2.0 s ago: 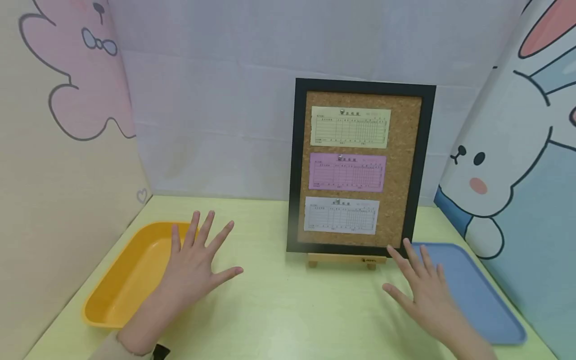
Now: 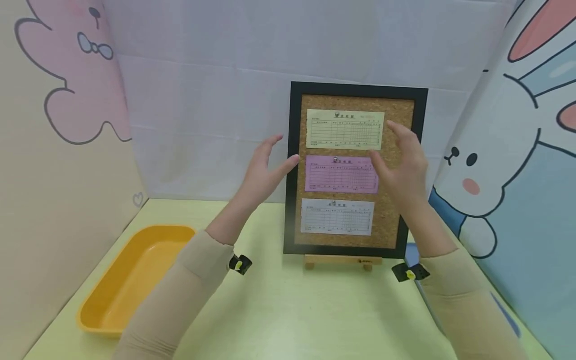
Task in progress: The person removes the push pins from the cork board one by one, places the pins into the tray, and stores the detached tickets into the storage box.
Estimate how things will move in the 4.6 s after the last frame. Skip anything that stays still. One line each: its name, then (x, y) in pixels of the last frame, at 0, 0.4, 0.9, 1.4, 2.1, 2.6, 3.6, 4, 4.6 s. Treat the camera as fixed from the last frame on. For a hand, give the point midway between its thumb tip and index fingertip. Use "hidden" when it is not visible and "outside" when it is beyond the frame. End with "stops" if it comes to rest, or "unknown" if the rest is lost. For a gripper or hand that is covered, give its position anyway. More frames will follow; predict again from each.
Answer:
left hand: (289, 144) (303, 141) (310, 141) (314, 143) (310, 134) (308, 133) (312, 129) stops
right hand: (378, 136) (363, 119) (344, 114) (340, 116) stops

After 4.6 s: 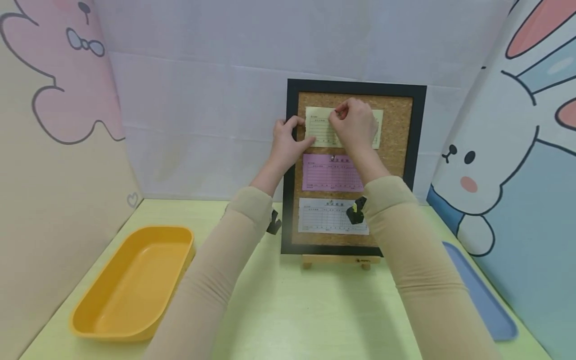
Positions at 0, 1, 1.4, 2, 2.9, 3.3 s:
small metal push pin: (336, 110) (335, 111) (336, 112) (336, 111) (348, 115) (367, 110)
left hand: (309, 130) (309, 131) (309, 130) (308, 129) (299, 127) (293, 121)
right hand: (336, 110) (335, 111) (335, 111) (337, 110) (351, 114) (372, 108)

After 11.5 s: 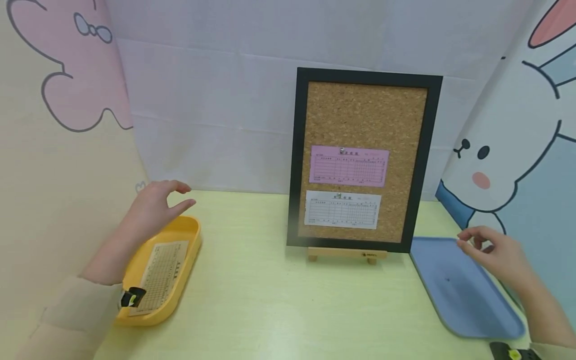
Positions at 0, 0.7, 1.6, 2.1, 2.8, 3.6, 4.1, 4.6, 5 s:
left hand: (190, 197) (221, 188) (275, 183) (296, 180) (303, 156) (317, 155) stops
right hand: (456, 242) (448, 217) (405, 190) (377, 179) (350, 161) (345, 151) stops

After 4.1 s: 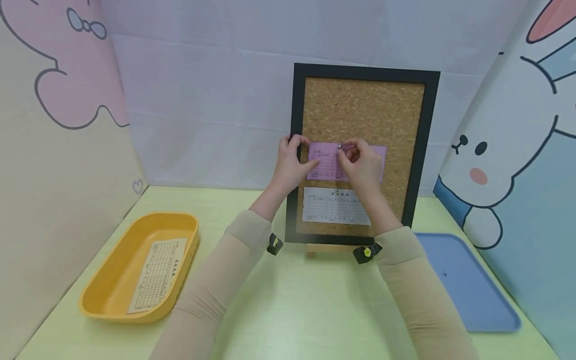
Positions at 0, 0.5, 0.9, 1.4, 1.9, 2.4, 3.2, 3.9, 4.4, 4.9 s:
pink paper ticket: (341, 165) (341, 165) (341, 165) (341, 165) (341, 165) (341, 165) (341, 165) (341, 165) (339, 164) (328, 160)
small metal push pin: (340, 146) (340, 146) (340, 146) (339, 146) (339, 146) (338, 147) (338, 146) (340, 147) (345, 148) (367, 148)
left hand: (313, 152) (312, 153) (312, 153) (312, 153) (312, 153) (312, 153) (312, 153) (312, 154) (310, 157) (297, 151)
right hand: (341, 147) (340, 146) (340, 147) (341, 146) (340, 147) (339, 146) (338, 147) (340, 147) (345, 149) (368, 148)

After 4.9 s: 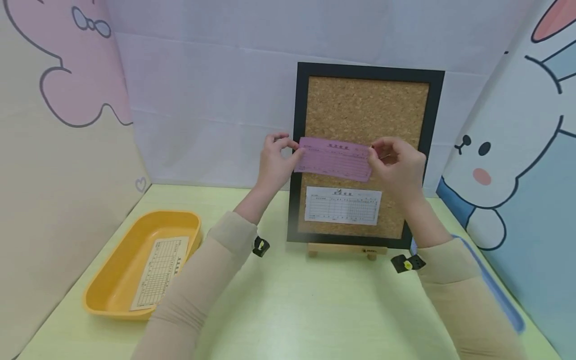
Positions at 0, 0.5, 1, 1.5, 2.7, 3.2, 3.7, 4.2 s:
pink paper ticket: (334, 159) (323, 155) (308, 152) (294, 171) (205, 186) (177, 201) (159, 222) (149, 244)
small metal push pin: (371, 147) (397, 153) (429, 161) (460, 165) (477, 204) (471, 217) (461, 233) (457, 240)
left hand: (300, 151) (288, 147) (273, 142) (258, 149) (174, 153) (153, 164) (148, 183) (148, 205)
right hand: (372, 148) (398, 154) (432, 159) (461, 166) (479, 207) (471, 221) (461, 236) (457, 243)

